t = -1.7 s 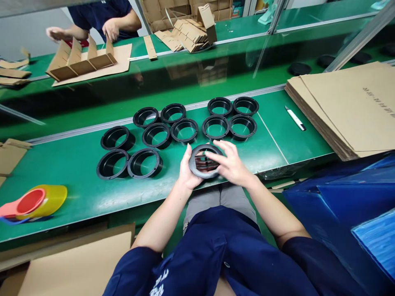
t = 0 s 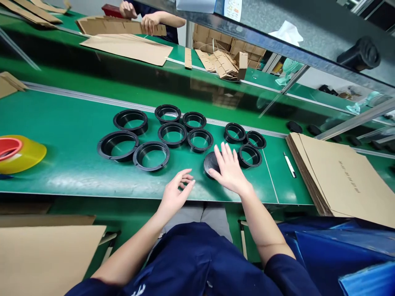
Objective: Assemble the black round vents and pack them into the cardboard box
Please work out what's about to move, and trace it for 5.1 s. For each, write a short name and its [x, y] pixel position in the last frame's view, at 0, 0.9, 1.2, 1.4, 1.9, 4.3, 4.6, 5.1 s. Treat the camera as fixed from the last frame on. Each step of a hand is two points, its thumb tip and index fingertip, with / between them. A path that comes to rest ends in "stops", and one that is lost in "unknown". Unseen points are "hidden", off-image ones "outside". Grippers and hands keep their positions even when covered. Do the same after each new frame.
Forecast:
black round louvered vent: [213, 164] [204, 191] [127, 219] hidden outside hidden hidden hidden
black plastic ring: [212, 168] [209, 188] [146, 205] outside outside hidden hidden hidden
black round louvered vent: hidden hidden hidden hidden hidden [265, 95] [207, 137] [210, 171]
left hand: [193, 181]/[191, 172] [211, 209]/[203, 173] [144, 247]/[124, 203] unknown

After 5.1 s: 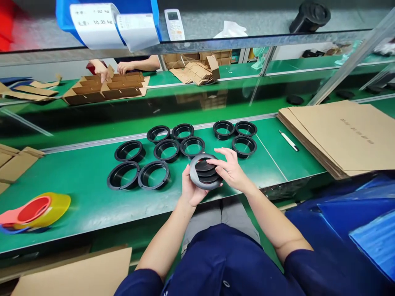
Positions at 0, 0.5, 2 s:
black round louvered vent: [206, 171] [221, 174] [233, 155]
left hand: [191, 163]/[206, 158] [204, 160]/[224, 162] [197, 161]/[210, 162]
right hand: [215, 167]/[207, 162] [242, 162]/[224, 163] [232, 153]/[238, 136]

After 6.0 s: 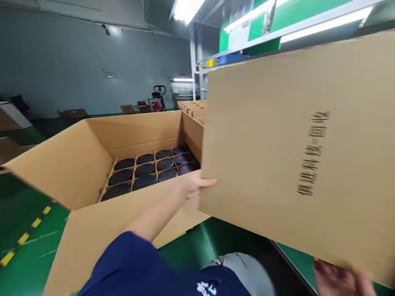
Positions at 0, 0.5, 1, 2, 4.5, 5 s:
printed flat cardboard sheet: [302, 156] [38, 150] [139, 161] [155, 167] [144, 168] [144, 168]
cardboard divider grid: [194, 106] [194, 106] [194, 106] [194, 106] [125, 135] [142, 144]
left hand: [217, 184]/[220, 175] [48, 221]/[52, 218] [128, 181]/[129, 179] [162, 185]/[157, 175] [64, 111]/[76, 137] [111, 154]/[108, 157]

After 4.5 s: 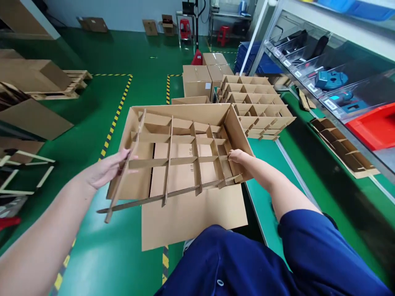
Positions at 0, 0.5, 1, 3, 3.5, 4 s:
cardboard divider grid: [179, 160] [189, 161] [184, 158] hidden hidden hidden
left hand: [128, 142]/[136, 151] [159, 154]/[156, 153] [170, 167]/[169, 162] unknown

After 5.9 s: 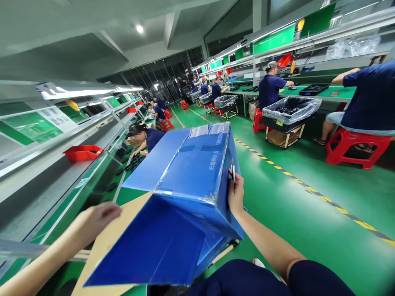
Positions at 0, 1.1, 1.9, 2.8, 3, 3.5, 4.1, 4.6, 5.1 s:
white utility knife: [233, 173] [206, 163] [227, 201] [233, 204] [233, 205] [234, 211] [267, 182] [231, 152] [197, 201]
blue corrugated plastic box: [182, 193] [183, 182] [165, 176] [154, 178] [154, 178] [152, 180] [180, 181] [181, 178] [185, 180]
left hand: [131, 203]/[122, 210] [167, 178]/[163, 168] [126, 194]/[113, 188] [129, 197]/[123, 189] [131, 196]/[123, 189] [125, 199]/[118, 192] [157, 196]/[151, 184] [204, 211]/[203, 194] [209, 216]/[175, 210]
right hand: [233, 178]/[232, 173] [216, 171]/[206, 161] [237, 205]/[226, 199] [237, 208]/[234, 205] [234, 207]/[232, 205] [234, 211]/[231, 210] [264, 178]/[264, 181] [230, 148]/[227, 154] [199, 185]/[196, 197]

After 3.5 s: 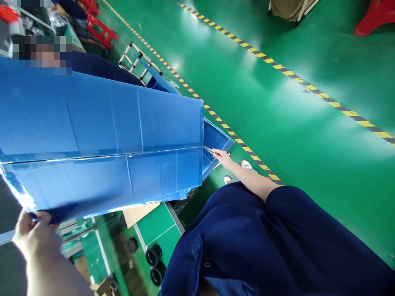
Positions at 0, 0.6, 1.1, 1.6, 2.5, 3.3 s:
white utility knife: [212, 151] [243, 122] [132, 125] [114, 226] [124, 177] [148, 29]
blue corrugated plastic box: [108, 148] [103, 164] [58, 202] [61, 223] [63, 224] [76, 198]
left hand: [56, 211]/[45, 203] [74, 214]/[49, 207] [145, 214]/[100, 238] [151, 219]/[69, 270] [153, 218]/[60, 276] [140, 221]/[74, 238]
right hand: [212, 153]/[209, 151] [239, 119]/[239, 121] [115, 121]/[135, 126] [96, 218]/[113, 218] [107, 172]/[128, 173] [120, 12]/[155, 15]

